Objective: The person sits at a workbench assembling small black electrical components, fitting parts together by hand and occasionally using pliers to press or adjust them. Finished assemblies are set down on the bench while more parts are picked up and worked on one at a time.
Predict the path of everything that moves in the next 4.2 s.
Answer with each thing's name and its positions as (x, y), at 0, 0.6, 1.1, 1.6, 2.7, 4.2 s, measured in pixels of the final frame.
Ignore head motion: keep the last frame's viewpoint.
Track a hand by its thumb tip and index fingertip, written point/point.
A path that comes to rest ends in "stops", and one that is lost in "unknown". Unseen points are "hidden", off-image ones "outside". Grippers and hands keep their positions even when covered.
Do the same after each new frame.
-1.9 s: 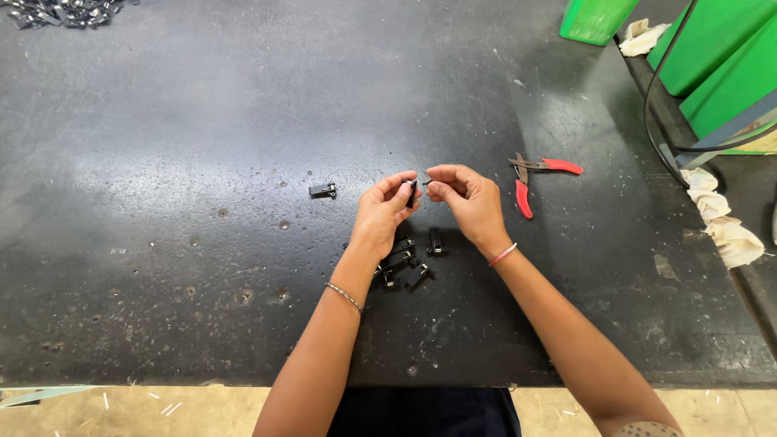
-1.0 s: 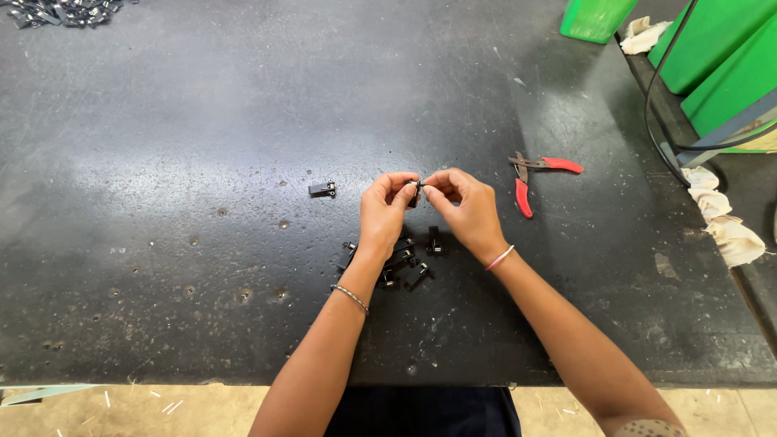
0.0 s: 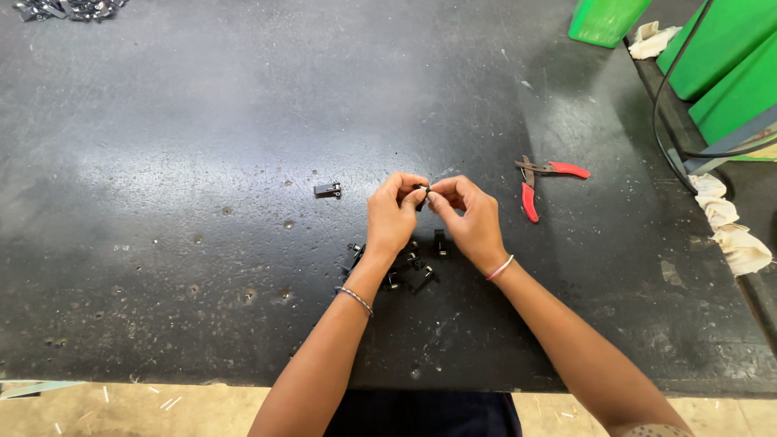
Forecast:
left hand: (420, 191)/(423, 183) (422, 186)/(424, 177) (421, 191)/(423, 184) (416, 186)/(416, 177) (422, 196)/(419, 196) (344, 190)/(331, 176)
right hand: (434, 196)/(436, 193) (439, 192)/(441, 182) (435, 194)/(429, 196) (437, 193)/(438, 191) (434, 200)/(433, 191) (447, 253)/(434, 233)

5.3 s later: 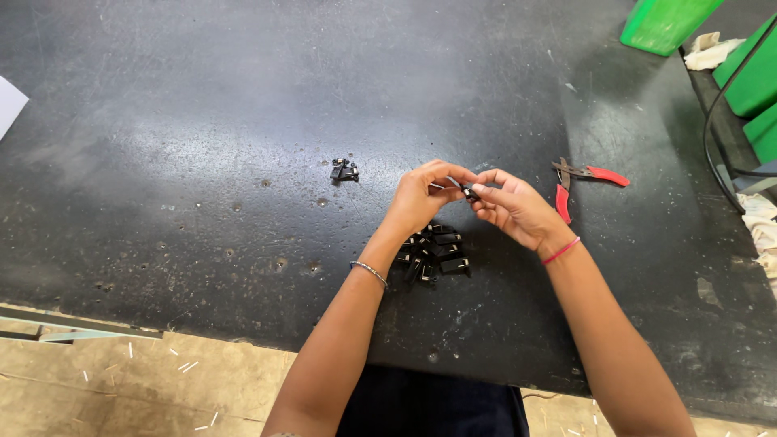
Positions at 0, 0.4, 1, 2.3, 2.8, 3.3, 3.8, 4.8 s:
small black electrical component: (469, 192) (465, 181) (459, 183) (468, 189) (463, 198) (458, 195) (443, 198) (438, 209)
thin metal pin with black tip: hidden hidden hidden hidden hidden hidden (475, 178) (446, 170)
left hand: (461, 196)/(471, 177) (461, 180)/(462, 171) (459, 181)/(459, 173) (461, 182)/(461, 176) (457, 187)/(459, 181) (451, 182)/(454, 176) (446, 182)/(450, 180) (454, 170)/(458, 167)
right hand: (480, 186)/(476, 183) (476, 186)/(470, 188) (480, 178)/(474, 176) (483, 182)/(482, 173) (474, 191)/(476, 184) (473, 189)/(473, 184) (485, 180)/(477, 182) (559, 195)/(598, 158)

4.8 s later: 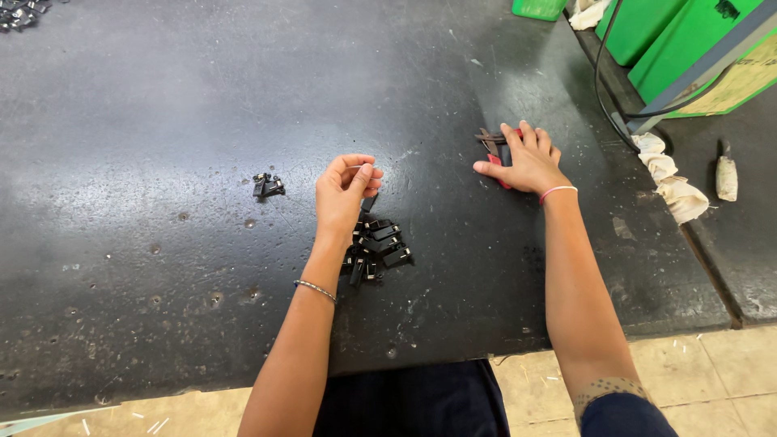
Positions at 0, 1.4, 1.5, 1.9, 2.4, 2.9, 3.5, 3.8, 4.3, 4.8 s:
red-handled pliers: (499, 151) (470, 146) (427, 163) (394, 180) (391, 180) (389, 181) (389, 182) (391, 182) (391, 185) (390, 189)
thin metal pin with black tip: (361, 166) (371, 165) (368, 166) (376, 168) (377, 170) (376, 172) (377, 172) (377, 171) (376, 175) (376, 179)
left hand: (368, 165)/(372, 161) (367, 169)/(370, 164) (364, 170)/(367, 163) (371, 171)/(374, 165) (372, 173)/(376, 169) (372, 175)/(375, 170) (372, 175)/(375, 170) (373, 175)/(376, 169) (373, 177)/(377, 176) (373, 179)/(375, 179)
right hand: (476, 169)/(505, 127) (461, 136)/(468, 132) (424, 159)/(429, 151) (399, 186)/(395, 167) (396, 188)/(391, 161) (394, 190)/(389, 169) (393, 191)/(389, 170) (394, 190)/(391, 171) (395, 195)/(393, 177) (400, 198)/(393, 181)

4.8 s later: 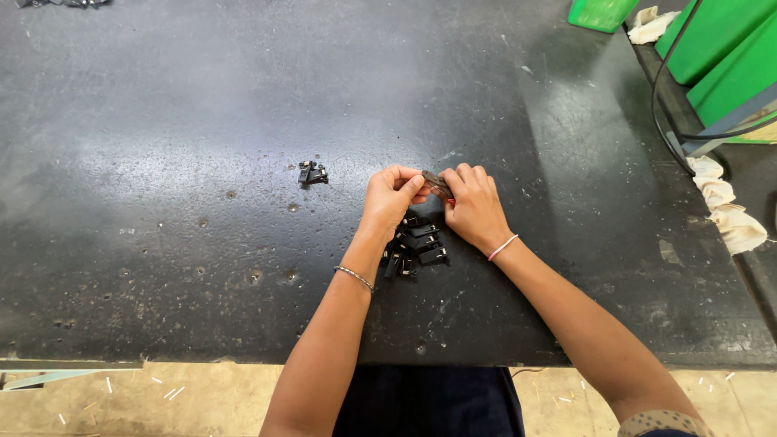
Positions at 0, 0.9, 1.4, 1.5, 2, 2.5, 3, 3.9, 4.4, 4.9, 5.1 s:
red-handled pliers: (442, 187) (489, 161) (562, 161) stops
small black electrical component: (409, 202) (409, 202) (409, 202) (410, 201) (413, 196) (419, 178) (430, 179) (435, 185) stops
thin metal pin with black tip: (424, 176) (426, 173) (428, 172) (425, 173) (460, 155) (448, 169) (440, 172) hidden hidden hidden hidden
left hand: (420, 176)/(422, 176) (421, 174)/(423, 171) (423, 175)/(421, 167) (427, 177)/(421, 167) (411, 184)/(401, 177) (421, 171)/(420, 160) (425, 172)/(429, 166) stops
right hand: (446, 197)/(442, 180) (477, 161)/(488, 151) (450, 172)/(446, 157) (444, 178)/(438, 166) (469, 159)/(465, 155) (455, 171)/(447, 163) (449, 173)/(445, 168) stops

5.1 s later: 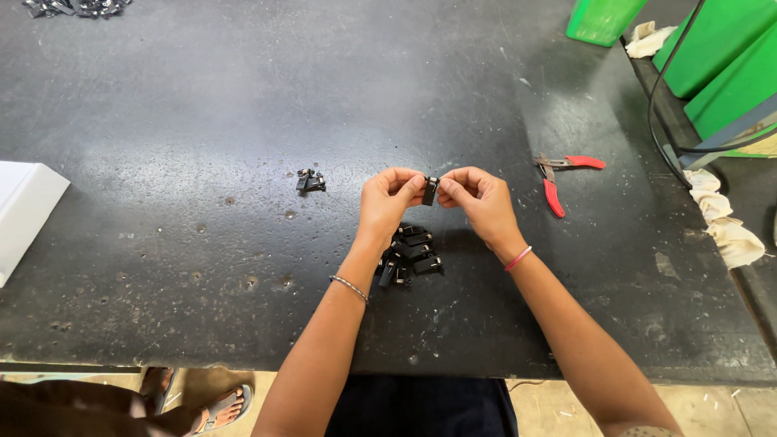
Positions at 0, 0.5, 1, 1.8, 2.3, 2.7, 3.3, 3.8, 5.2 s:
small black electrical component: (430, 191) (429, 196) (426, 197) (311, 180) stops
small black electrical component: hidden hidden hidden hidden hidden (377, 246) (407, 181) (423, 186) (418, 196)
left hand: (419, 178)/(422, 177) (420, 181)/(419, 184) (415, 183)/(413, 186) (295, 167)/(289, 168) (360, 178)/(356, 173) (403, 233)/(390, 224) (405, 177)/(403, 172) (415, 173)/(423, 177) (413, 184)/(414, 177)

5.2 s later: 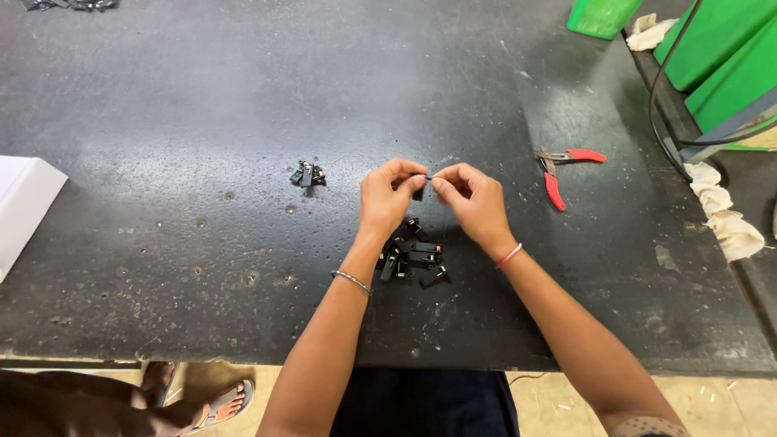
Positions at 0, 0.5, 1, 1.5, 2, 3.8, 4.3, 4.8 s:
red-handled pliers: (559, 166) (559, 166) (559, 166) (560, 160) (542, 177) hidden hidden hidden
thin metal pin with black tip: (430, 178) (436, 174) (416, 165) (405, 168) (391, 167) (367, 168) hidden hidden
left hand: (415, 178)/(415, 170) (423, 185)/(422, 170) (417, 166)/(418, 162) (411, 167)/(413, 164) (397, 167)/(398, 162) (377, 169)/(379, 166) (376, 171)/(376, 166) (383, 171)/(383, 165)
right hand: (436, 178)/(436, 178) (446, 178)/(438, 180) (501, 183)/(530, 141) (535, 170)/(571, 136) (524, 187)/(555, 140) unknown

